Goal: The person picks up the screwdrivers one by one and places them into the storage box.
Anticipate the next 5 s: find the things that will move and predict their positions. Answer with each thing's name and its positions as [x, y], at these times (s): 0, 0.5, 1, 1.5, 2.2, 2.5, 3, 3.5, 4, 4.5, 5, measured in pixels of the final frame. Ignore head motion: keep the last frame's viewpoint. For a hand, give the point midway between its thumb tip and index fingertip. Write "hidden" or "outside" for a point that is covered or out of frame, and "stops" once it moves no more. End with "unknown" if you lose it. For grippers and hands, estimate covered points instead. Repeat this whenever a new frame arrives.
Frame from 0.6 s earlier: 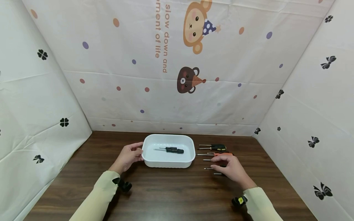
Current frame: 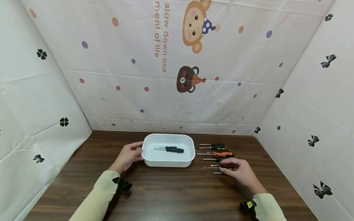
small black screwdriver: [222, 173] [222, 173] [222, 173] [224, 173] [224, 171] [225, 172] [224, 173] [222, 172] [219, 166] [215, 160] [207, 154]
right hand: [223, 167] [230, 171] [234, 173] [234, 173] [234, 176] [234, 179] [234, 179] [232, 175] [230, 169] [225, 163] [215, 156]

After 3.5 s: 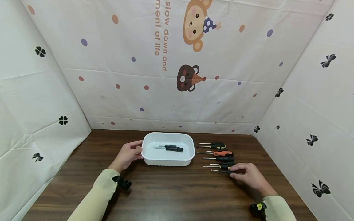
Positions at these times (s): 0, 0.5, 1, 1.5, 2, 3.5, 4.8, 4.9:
small black screwdriver: [222, 171] [219, 165] [215, 159] [207, 152] [194, 150] [172, 147] [170, 152] [170, 152]
right hand: [232, 174] [229, 168] [225, 162] [215, 155] [203, 152] [182, 147] [175, 152] [175, 153]

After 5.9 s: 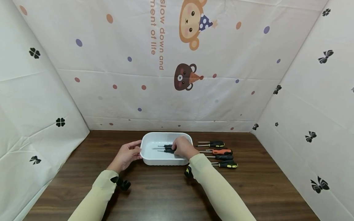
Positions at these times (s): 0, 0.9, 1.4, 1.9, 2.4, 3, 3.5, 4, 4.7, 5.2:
right hand: [175, 153] [175, 152] [174, 153] [178, 148] [187, 147] [197, 153] [206, 157] [218, 160] [228, 162] [230, 165]

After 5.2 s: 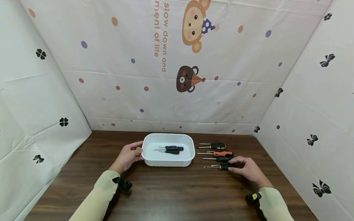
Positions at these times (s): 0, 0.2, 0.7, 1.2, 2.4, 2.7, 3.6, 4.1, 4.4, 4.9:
black and yellow screwdriver: [222, 167] [223, 167] [223, 167] [224, 168] [220, 163] [216, 158] [204, 147] [194, 146] [188, 147] [183, 146]
right hand: [231, 167] [231, 168] [231, 168] [231, 171] [228, 168] [225, 161] [214, 152] [203, 151] [197, 152] [191, 150]

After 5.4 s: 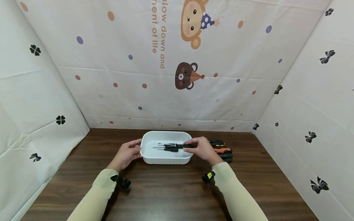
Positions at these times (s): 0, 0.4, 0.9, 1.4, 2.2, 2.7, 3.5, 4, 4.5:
black and yellow screwdriver: [177, 145] [174, 146] [170, 148] [169, 149] stops
right hand: [185, 148] [181, 149] [176, 150] [174, 151] [175, 154] [174, 154] [175, 154] [178, 149] [183, 147]

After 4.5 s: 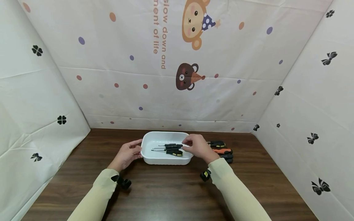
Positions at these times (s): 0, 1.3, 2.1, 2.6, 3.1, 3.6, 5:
right hand: [183, 148] [214, 159] [227, 161] [228, 162] [228, 162] [228, 163] [228, 166]

